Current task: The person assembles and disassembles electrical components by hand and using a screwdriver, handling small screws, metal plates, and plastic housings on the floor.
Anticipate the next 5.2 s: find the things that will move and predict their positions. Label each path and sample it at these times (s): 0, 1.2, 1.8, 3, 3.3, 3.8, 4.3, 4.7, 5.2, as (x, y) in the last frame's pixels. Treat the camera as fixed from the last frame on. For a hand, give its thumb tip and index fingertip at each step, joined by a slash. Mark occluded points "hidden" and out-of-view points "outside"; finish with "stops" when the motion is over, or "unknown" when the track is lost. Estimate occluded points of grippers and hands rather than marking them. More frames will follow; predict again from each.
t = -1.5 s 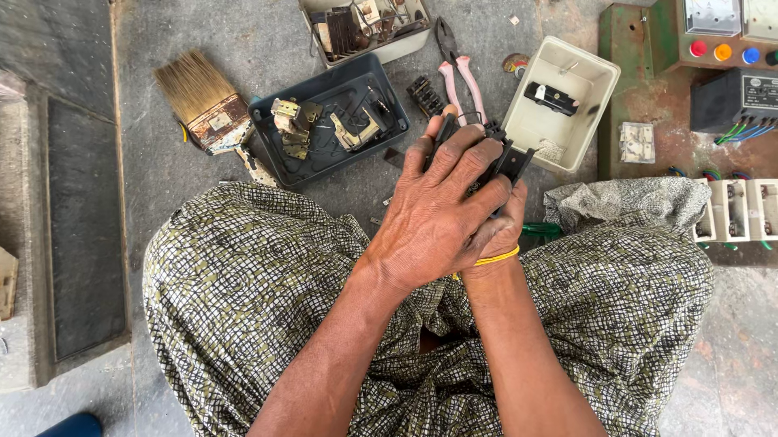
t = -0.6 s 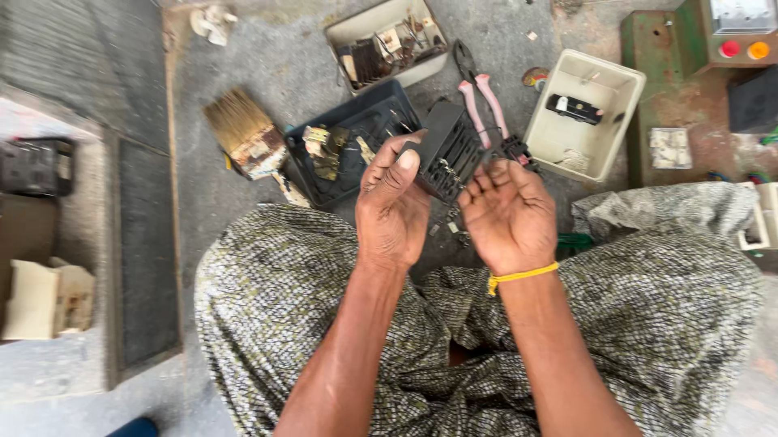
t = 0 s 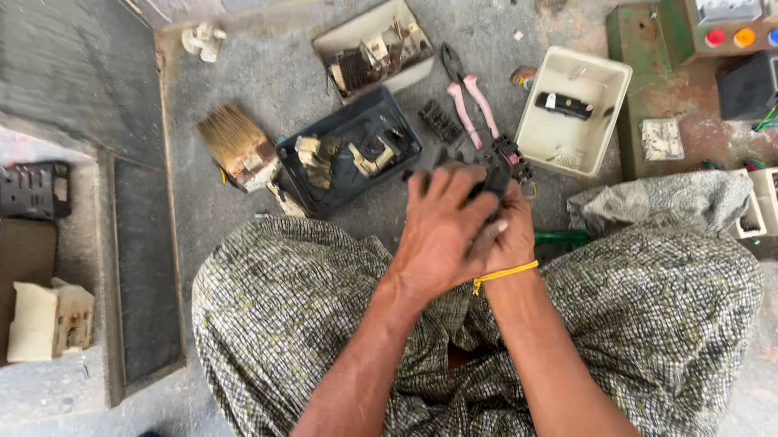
black plastic contactor housing: (477, 177) (414, 153) (412, 158) (415, 169) (419, 173) (400, 171) (384, 166) (389, 165) (406, 162)
left hand: (496, 233)/(493, 204) (346, 150)/(377, 130) (348, 152)/(378, 135) (362, 160)/(389, 148) (368, 160)/(391, 150) (353, 162)/(371, 152) (340, 161)/(354, 148) (342, 158)/(358, 146) (350, 154)/(371, 140)
right hand: (500, 171)/(482, 163) (500, 174)/(488, 181) (502, 180)/(491, 182) (499, 196)/(492, 187) (498, 197)/(494, 187) (482, 216)/(470, 207) (465, 212)/(455, 205) (447, 200)/(443, 197) (450, 202)/(449, 200)

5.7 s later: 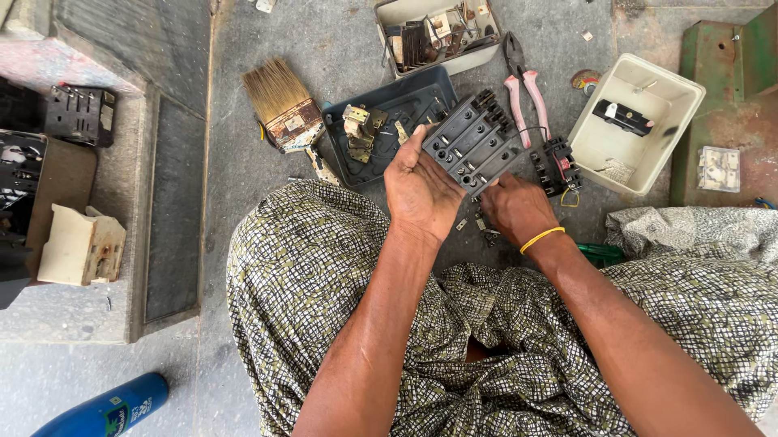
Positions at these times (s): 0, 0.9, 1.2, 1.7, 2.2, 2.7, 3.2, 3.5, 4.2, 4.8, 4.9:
black plastic contactor housing: (472, 146) (465, 133) (467, 137) (475, 150) (465, 150) (468, 157) (487, 162) (489, 165) (488, 164) (490, 174) (494, 176)
left hand: (417, 132)/(440, 122) (405, 123)/(443, 107) (409, 125)/(451, 105) (424, 134)/(453, 122) (431, 140)/(457, 137) (433, 141)/(459, 145) (431, 137)/(473, 128) (433, 139)/(472, 125) (426, 141)/(460, 132) (426, 149)/(461, 138) (427, 156)/(462, 143)
right hand: (488, 197)/(496, 198) (555, 177)/(549, 177) (549, 185)/(544, 187) (495, 163)/(495, 156) (452, 165)/(453, 155) (456, 166)/(455, 155) (645, 90)/(632, 120) (523, 235)/(517, 238) (531, 226)/(512, 220) (545, 237)/(528, 224) (548, 239)/(533, 228)

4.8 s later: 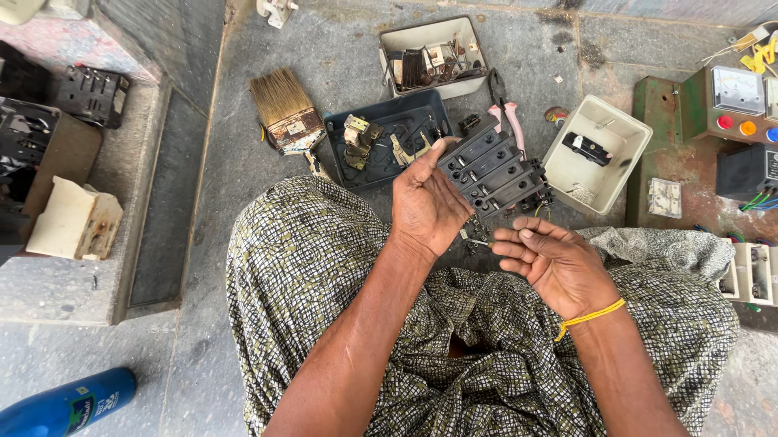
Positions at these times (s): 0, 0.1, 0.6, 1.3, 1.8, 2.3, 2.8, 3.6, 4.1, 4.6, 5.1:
black plastic contactor housing: (489, 169) (492, 171) (491, 206) (488, 245) (502, 256) (482, 247) (490, 248) (493, 233) (487, 224) (494, 233) (433, 199)
left hand: (436, 144)/(465, 137) (437, 150)/(466, 142) (436, 188)/(465, 177) (423, 230)/(463, 212) (445, 236)/(482, 229) (449, 220)/(473, 223) (455, 215)/(485, 217) (453, 207)/(480, 210) (454, 208)/(480, 214) (456, 207)/(482, 209) (386, 193)/(410, 186)
right hand: (528, 234)/(513, 224) (531, 237)/(518, 228) (561, 241)/(548, 233) (575, 269)/(561, 251) (531, 284)/(526, 265) (489, 261)/(487, 245) (483, 247)/(481, 230) (511, 235)/(507, 227) (497, 242)/(483, 224) (520, 239)/(501, 223) (516, 239)/(508, 228)

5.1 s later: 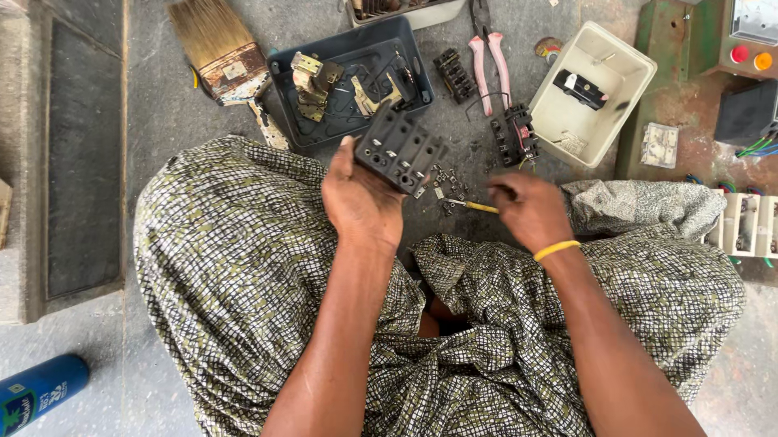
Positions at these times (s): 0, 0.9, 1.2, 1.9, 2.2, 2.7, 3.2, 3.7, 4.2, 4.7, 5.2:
black plastic contactor housing: (400, 148) (403, 151) (403, 154) (418, 159) (417, 159) (423, 154) (424, 157) (431, 162) stops
left hand: (344, 142)/(373, 133) (348, 145)/(371, 135) (350, 146)/(371, 138) (367, 149)/(390, 144) (367, 148)/(389, 141) (382, 145)/(410, 141) (386, 147)/(412, 145) (394, 148)/(422, 144) (397, 148)/(424, 147) stops
right hand: (495, 192)/(487, 179) (457, 177)/(456, 168) (461, 172)/(459, 164) (464, 174)/(462, 167) (475, 171)/(473, 164) (428, 168)/(430, 151) (418, 175)/(419, 155) (428, 177)/(422, 159) (427, 176)/(425, 157) (431, 175)/(426, 159) (433, 173)/(431, 157)

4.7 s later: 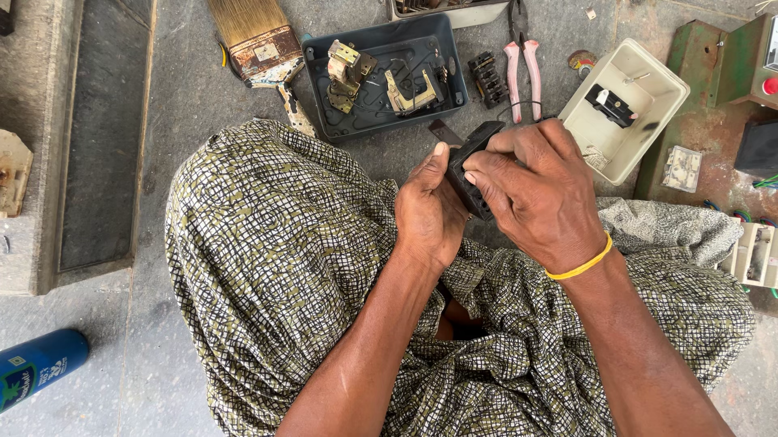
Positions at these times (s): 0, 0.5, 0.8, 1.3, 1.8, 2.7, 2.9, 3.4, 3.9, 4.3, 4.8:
green-handled screwdriver with yellow shaft: hidden hidden hidden hidden hidden hidden hidden (536, 226) (583, 217) (663, 228) (625, 184)
left hand: (434, 148)/(464, 148) (438, 147)/(465, 151) (436, 149)/(464, 151) (439, 148)/(466, 152) (438, 148)/(467, 151) (440, 148)/(467, 149) (438, 146)/(468, 153) (419, 143)/(446, 140) (420, 133)/(447, 126) (426, 133)/(448, 129) (432, 138)/(457, 137)
right hand: (475, 179)/(473, 162) (477, 176)/(478, 160) (478, 174)/(477, 163) (474, 174)/(477, 162) (476, 172)/(479, 158) (483, 175)/(482, 160) (491, 163)/(492, 155) (532, 238)/(537, 214) (582, 223)/(589, 193) (635, 229)/(626, 193) (583, 170)/(558, 158)

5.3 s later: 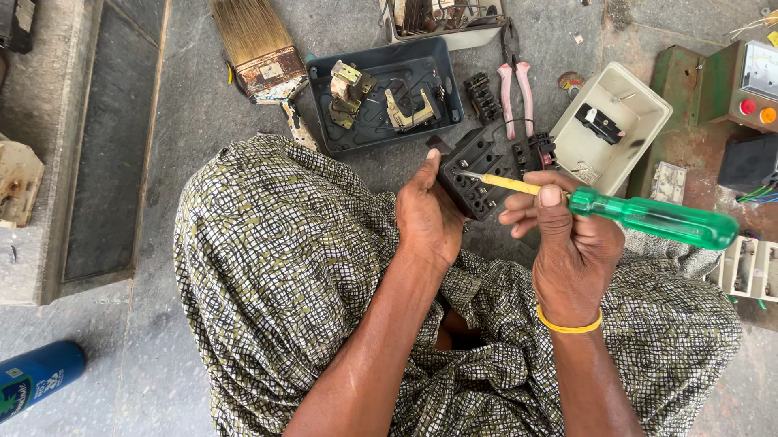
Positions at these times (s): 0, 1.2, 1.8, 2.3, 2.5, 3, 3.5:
green-handled screwdriver with yellow shaft: (591, 202) (575, 185) (568, 196) (572, 195) (568, 192) (576, 198) (571, 200)
left hand: (427, 153)/(454, 152) (432, 162)/(455, 161) (432, 164)/(456, 161) (431, 162)/(451, 159) (431, 164)/(452, 160) (435, 163)/(453, 164) (440, 166)/(451, 167)
right hand: (549, 188)/(530, 176) (491, 177)/(510, 171) (483, 178)/(500, 176) (488, 187)/(502, 175) (482, 180)/(498, 179) (486, 188)/(499, 176) (485, 186)/(490, 182)

